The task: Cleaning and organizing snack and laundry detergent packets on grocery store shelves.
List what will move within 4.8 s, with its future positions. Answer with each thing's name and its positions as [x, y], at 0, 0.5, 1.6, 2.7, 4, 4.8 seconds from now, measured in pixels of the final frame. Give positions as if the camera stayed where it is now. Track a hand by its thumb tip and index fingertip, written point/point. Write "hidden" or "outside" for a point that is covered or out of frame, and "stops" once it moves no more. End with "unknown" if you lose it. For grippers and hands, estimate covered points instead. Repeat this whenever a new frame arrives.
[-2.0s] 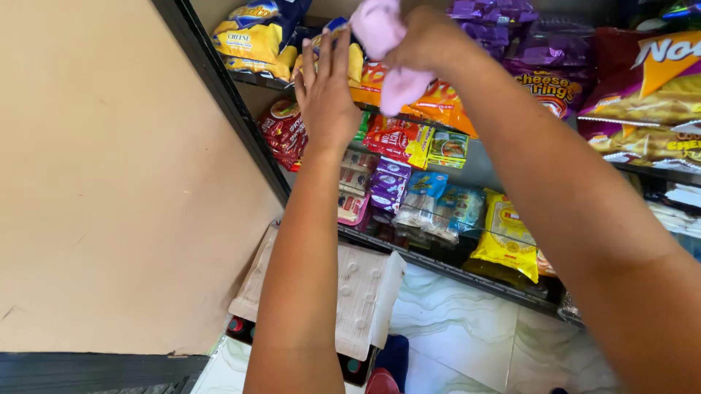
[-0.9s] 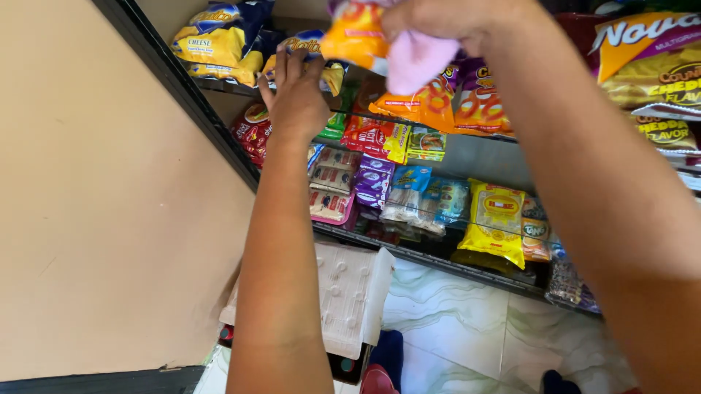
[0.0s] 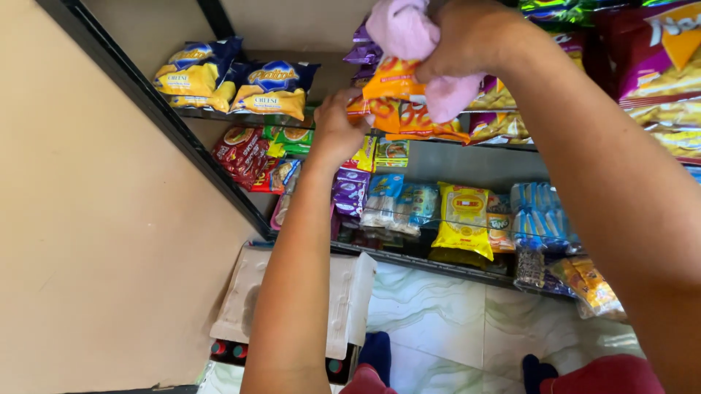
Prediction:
pink cloth: [416, 46] [423, 64] outside outside [656, 311] [498, 270]
purple-orange Cheese Rings bag: [395, 81] [409, 109] hidden hidden hidden [381, 92]
purple-orange Cheese Rings bag: [380, 112] [366, 99] hidden hidden hidden [331, 90]
purple-orange Cheese Rings bag: hidden hidden outside outside [589, 366] [383, 234]
left hand: [370, 120]/[358, 87] [368, 120]/[359, 81] [655, 326]/[691, 317] outside [583, 381]/[579, 306] [388, 252]/[360, 219]
right hand: [423, 84]/[432, 43] [425, 97]/[442, 74] outside outside [615, 313]/[612, 295] [497, 276]/[530, 203]

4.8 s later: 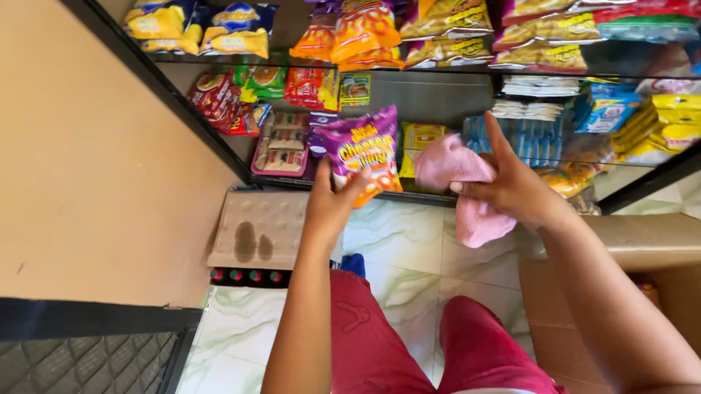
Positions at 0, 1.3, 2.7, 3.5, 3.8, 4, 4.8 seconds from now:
pink cloth: [460, 181] [345, 61] [482, 144] [576, 330] [552, 313] [547, 312] [670, 260]
purple-orange Cheese Rings bag: [364, 153] [258, 31] [269, 33] stops
purple-orange Cheese Rings bag: hidden hidden hidden [595, 295] [573, 299] [571, 294] [622, 243]
left hand: [369, 173]/[344, 152] [239, 14]/[222, 11] [404, 105]/[424, 83] [589, 319]/[592, 298] [592, 317]/[574, 288] [585, 316]/[565, 280] [594, 264]/[575, 239]
right hand: [459, 185]/[484, 122] [342, 69]/[330, 23] [475, 147]/[473, 129] [578, 319]/[579, 316] [535, 319]/[570, 311] [534, 320]/[563, 315] [646, 258]/[665, 246]

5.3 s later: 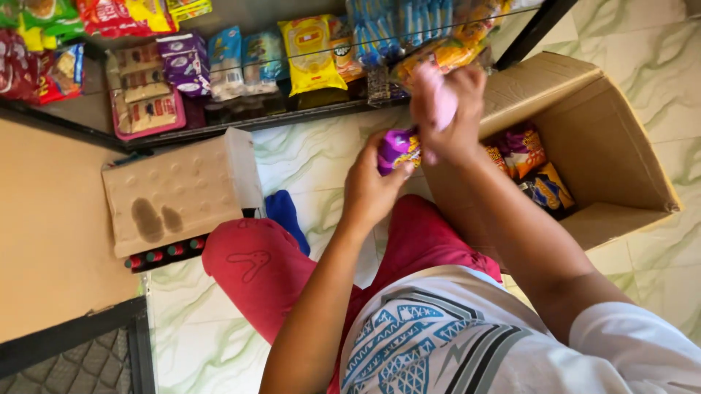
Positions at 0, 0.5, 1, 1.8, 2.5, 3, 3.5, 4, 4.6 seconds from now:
pink cloth: [436, 98] [397, 76] [299, 106] outside outside [390, 42] [587, 179] [536, 165] [552, 172]
purple-orange Cheese Rings bag: [400, 151] [339, 147] [227, 74] outside outside outside stops
purple-orange Cheese Rings bag: [522, 151] [522, 151] [522, 151] [522, 151] [522, 151] [522, 151] [522, 151] [524, 163] [553, 138]
left hand: [414, 166]/[396, 133] [351, 145]/[326, 121] [211, 80]/[199, 84] outside outside outside [529, 167]/[536, 159] [516, 182]/[507, 168] [553, 156]/[536, 148]
right hand: [424, 89]/[430, 83] [380, 70]/[393, 67] [281, 113]/[263, 60] outside outside [402, 60]/outside [588, 173]/[591, 157] [510, 182]/[539, 157] [540, 183]/[560, 165]

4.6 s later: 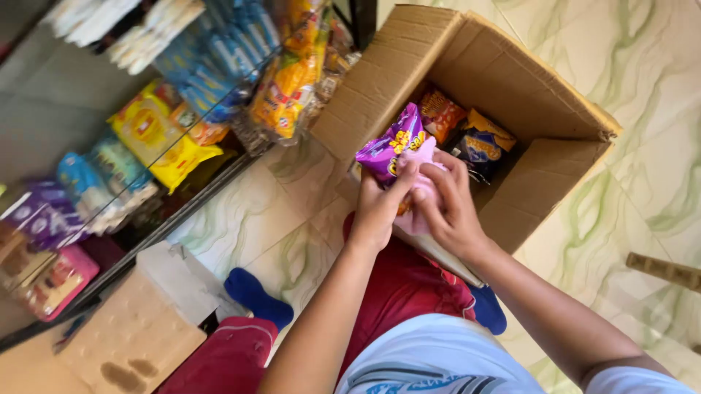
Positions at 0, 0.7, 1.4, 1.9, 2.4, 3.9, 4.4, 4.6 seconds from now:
pink cloth: [423, 175] [151, 305] [183, 246] [194, 255] [23, 358] outside [174, 193] [430, 177]
purple-orange Cheese Rings bag: [394, 151] [220, 307] [177, 295] [134, 295] outside outside hidden hidden
left hand: [411, 164]/[399, 145] [222, 333]/[186, 304] [137, 337]/[129, 307] [69, 351]/[84, 314] outside outside [174, 222]/[117, 179] [361, 187]/[356, 143]
right hand: [417, 195]/[428, 164] [144, 303]/[182, 283] [169, 227]/[180, 229] [166, 228]/[188, 228] outside outside [144, 212]/[128, 158] [381, 143]/[386, 119]

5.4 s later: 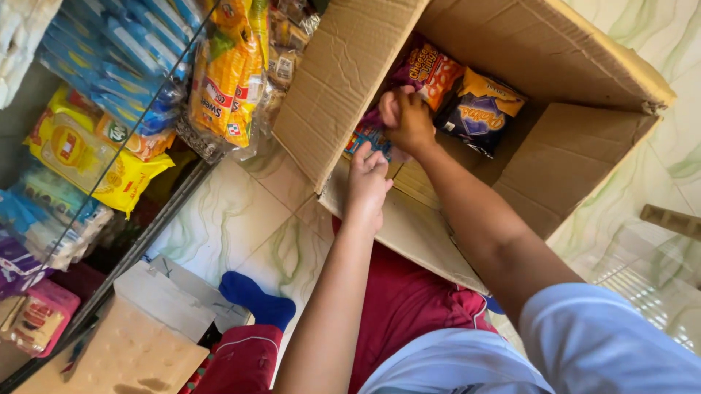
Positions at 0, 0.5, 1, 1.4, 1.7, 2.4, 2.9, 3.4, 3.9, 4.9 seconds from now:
pink cloth: [391, 109] [392, 159] [136, 333] outside outside outside outside outside outside outside
purple-orange Cheese Rings bag: [376, 120] [356, 193] [198, 350] outside outside outside outside outside outside outside
left hand: [383, 159]/[368, 144] [360, 193]/[352, 162] [193, 346]/[181, 296] outside/[103, 366] outside outside outside outside outside outside
right hand: [389, 134]/[398, 88] [391, 181]/[385, 143] [146, 344]/[119, 322] outside outside outside outside outside outside outside

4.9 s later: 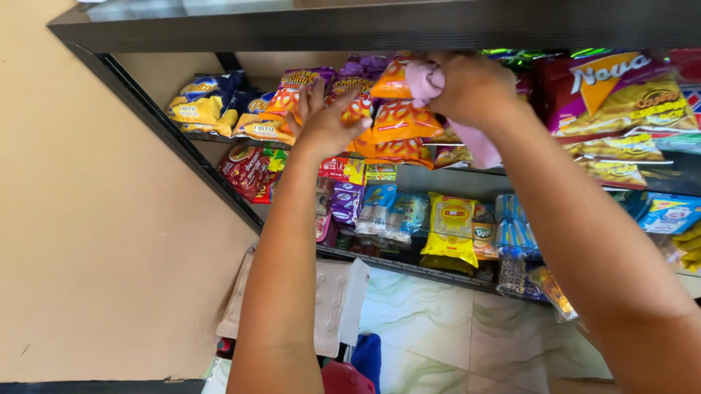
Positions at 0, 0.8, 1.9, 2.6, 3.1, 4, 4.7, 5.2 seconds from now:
pink cloth: [433, 90] [419, 97] outside outside outside [502, 318] [360, 266] [473, 308]
purple-orange Cheese Rings bag: hidden hidden hidden hidden outside [472, 353] [342, 309] [371, 365]
left hand: [370, 125]/[356, 90] [371, 127]/[357, 89] [627, 378]/[660, 334] outside outside [470, 324]/[462, 295] [401, 290]/[398, 264] [416, 322]/[413, 296]
right hand: [421, 108]/[427, 62] [427, 114]/[425, 82] outside outside outside [513, 306]/[522, 288] [354, 303]/[361, 279] [483, 243]/[481, 269]

